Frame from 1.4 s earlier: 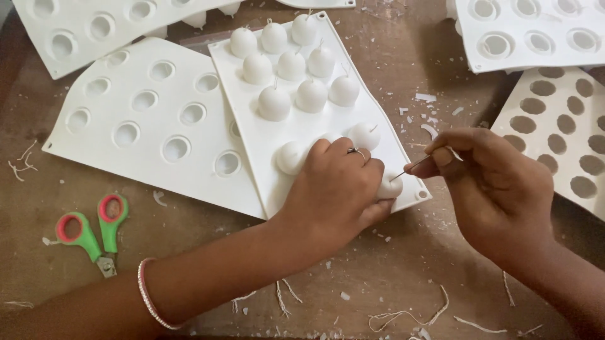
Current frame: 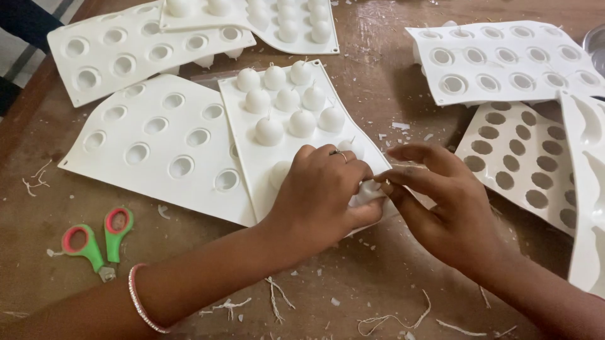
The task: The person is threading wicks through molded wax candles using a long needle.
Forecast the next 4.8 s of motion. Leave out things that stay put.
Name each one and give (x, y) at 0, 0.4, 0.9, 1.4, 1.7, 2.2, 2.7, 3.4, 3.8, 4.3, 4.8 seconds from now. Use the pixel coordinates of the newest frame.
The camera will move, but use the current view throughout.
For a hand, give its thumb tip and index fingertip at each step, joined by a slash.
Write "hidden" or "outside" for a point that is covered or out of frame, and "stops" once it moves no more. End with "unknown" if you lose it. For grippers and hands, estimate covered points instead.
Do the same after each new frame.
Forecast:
white silicone dome mold with wicks: (304, 146) (308, 152) (306, 146) (303, 146) (301, 145) (302, 134) (298, 136) (294, 133) (295, 129) (299, 151) (306, 154)
long metal needle: hidden (351, 125) (358, 142) (362, 157) (365, 166) (369, 182) (368, 188) (371, 198) (367, 200) (413, 166) (471, 124)
left hand: (381, 208)/(358, 191) (370, 158)/(354, 160) (387, 189)/(357, 164) (359, 209)/(348, 159) (369, 202)/(356, 167) (346, 170)/(340, 159) (343, 161)/(340, 158) (340, 159)/(337, 156) (336, 154)/(334, 149) (361, 205)/(353, 202) (373, 234)/(356, 204)
right hand: (391, 192)/(384, 178) (420, 167)/(427, 140) (380, 199)/(369, 184) (380, 199)/(368, 184) (384, 202)/(377, 190) (387, 212)/(379, 213) (389, 221)/(395, 230) (394, 233)/(400, 239) (394, 236)/(403, 242) (400, 187)/(393, 174) (425, 171)/(405, 169)

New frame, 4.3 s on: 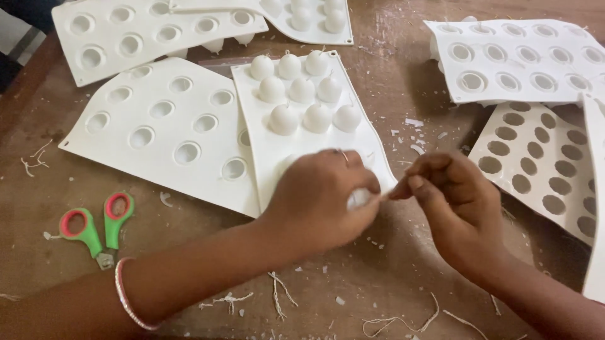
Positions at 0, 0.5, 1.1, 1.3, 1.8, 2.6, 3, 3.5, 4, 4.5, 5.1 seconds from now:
white silicone dome mold with wicks: (314, 140) (320, 143) (315, 138) (343, 150) (354, 157) (345, 154) (352, 154) (351, 149) (350, 149) (353, 151) (348, 149)
long metal needle: (434, 161) (501, 119) (483, 109) (477, 106) (436, 116) (423, 122) (420, 130) (433, 119) (425, 123) (431, 120) (440, 125)
short white cotton wick: hidden hidden hidden hidden (373, 156) (368, 157) (392, 182) (396, 180) (400, 179) (404, 182) (363, 145)
left hand: (376, 199)/(368, 196) (386, 230)/(369, 198) (364, 126)/(375, 145) (379, 147)/(392, 167) (397, 185)/(387, 172) (397, 177)/(399, 163) (376, 156)/(393, 165) (374, 153)/(392, 163) (385, 164)/(403, 165) (381, 158)/(393, 163) (371, 148)/(389, 162)
right hand: (418, 183)/(411, 169) (447, 167)/(425, 164) (441, 171)/(460, 157) (412, 177)/(411, 163) (414, 188)/(405, 173) (404, 184)/(391, 173) (403, 186)/(396, 188) (389, 193)/(385, 175) (404, 185)/(395, 176) (408, 194)/(404, 184) (399, 181)/(402, 169)

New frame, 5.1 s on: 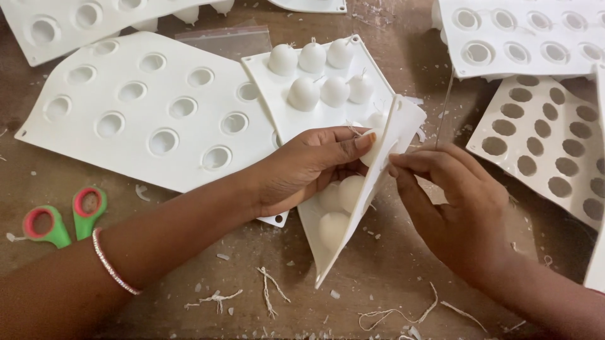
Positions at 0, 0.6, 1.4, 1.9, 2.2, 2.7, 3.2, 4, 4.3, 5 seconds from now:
white silicone dome mold with wicks: (340, 137) (343, 139) (341, 143) (336, 141) (340, 143) (344, 143) (341, 144) (348, 156) (359, 156) (396, 108)
long metal needle: (445, 109) (433, 98) (431, 99) (437, 97) (428, 106) (431, 105) (410, 124) (378, 152) (377, 150) hidden
short white cotton wick: (357, 132) (358, 149) (358, 150) (354, 140) (365, 154) (376, 153) hidden hidden hidden hidden
left hand: (367, 136)/(386, 150) (374, 165)/(391, 152) (379, 156)/(406, 148) (372, 172)/(388, 142) (386, 193)/(397, 152) (383, 188)/(399, 151) (383, 202)/(397, 160) (336, 287)/(288, 271) (280, 233)/(245, 228) (241, 152)/(249, 183)
right hand: (397, 173)/(400, 159) (405, 180)/(409, 170) (395, 189)/(399, 157) (398, 180)/(406, 163) (398, 190)/(406, 153) (414, 188)/(413, 159) (475, 147)/(451, 149) (378, 223)/(375, 181) (377, 228)/(373, 178) (474, 75)/(450, 65)

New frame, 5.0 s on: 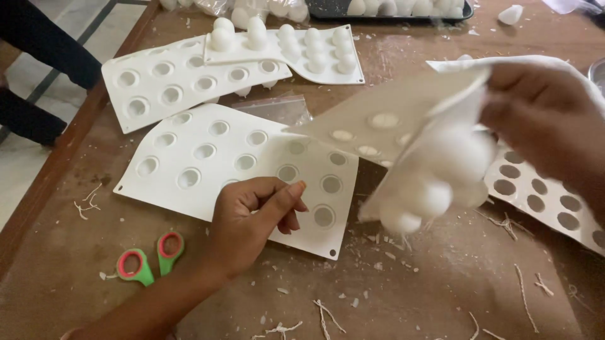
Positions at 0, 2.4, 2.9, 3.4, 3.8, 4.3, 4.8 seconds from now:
long metal needle: hidden hidden hidden hidden (554, 243) (476, 203) (511, 183)
bunch of cut cotton wicks: hidden hidden (466, 244) (466, 244) (466, 244) (459, 238) (490, 231)
left hand: (297, 189)/(302, 214) (328, 239)/(329, 229) (332, 239)/(333, 226) (338, 237)/(342, 223) (340, 237)/(342, 223) (338, 244)/(345, 227) (341, 243)/(344, 229)

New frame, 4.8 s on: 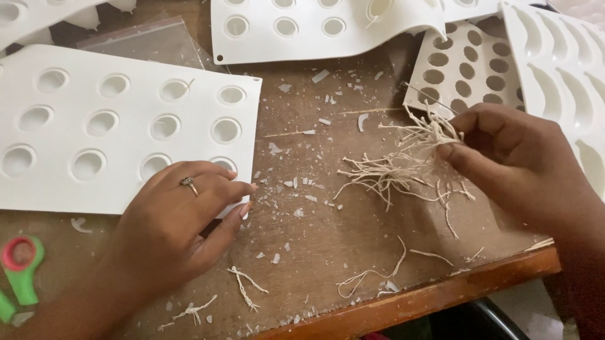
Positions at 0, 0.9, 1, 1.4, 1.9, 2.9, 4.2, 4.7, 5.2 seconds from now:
long metal needle: (430, 98) hidden hidden hidden hidden (462, 193) (257, 154) (281, 204) (281, 203)
bunch of cut cotton wicks: (411, 156) (390, 165) (390, 165) (390, 165) (390, 165) (390, 165) (390, 165) hidden hidden
twisted cotton wick: hidden hidden hidden hidden hidden hidden (292, 236) (308, 191) (314, 185)
left hand: (243, 209)/(243, 193) (247, 207)/(247, 193) (248, 207)/(247, 190) (248, 205)/(245, 194) (246, 203)/(243, 191) (250, 205)/(249, 190) (246, 165)/(275, 166) (268, 192)/(285, 204) (268, 195)/(287, 205)

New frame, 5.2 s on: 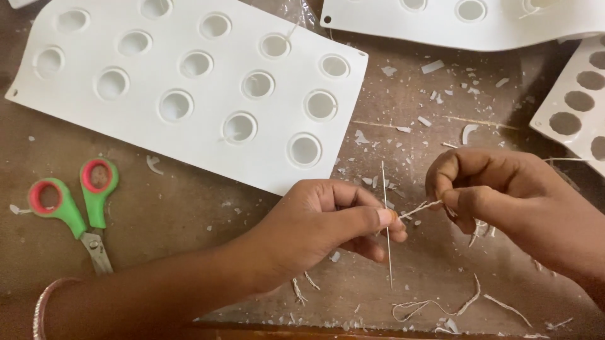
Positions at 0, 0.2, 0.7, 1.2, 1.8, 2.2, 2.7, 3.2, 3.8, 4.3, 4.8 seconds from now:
long metal needle: (387, 224) (386, 225) (381, 221) (352, 202) (361, 188) (369, 183) (390, 199) (378, 229) (397, 217) (408, 212) (408, 212)
twisted cotton wick: (419, 209) (421, 206) (399, 221) (399, 209) (405, 208) (401, 203) (426, 174) (430, 171) (425, 173) (423, 180) (422, 182)
left hand: (382, 214)/(395, 229) (382, 215)/(395, 230) (377, 207)/(385, 224) (354, 203)/(370, 200) (391, 212)/(399, 219) (385, 203)/(392, 213) (377, 208)/(386, 221) (381, 207)/(392, 225) (395, 225)/(402, 229) (398, 232)/(404, 231) (399, 235)/(406, 237)
right hand: (460, 202)/(452, 196) (455, 196)/(449, 189) (407, 236)/(384, 206) (423, 216)/(412, 203) (422, 228)/(409, 214) (426, 212)/(420, 197) (439, 185)/(433, 172) (446, 175)/(439, 167) (444, 183)/(432, 174) (443, 189)/(426, 184) (440, 190)/(422, 186)

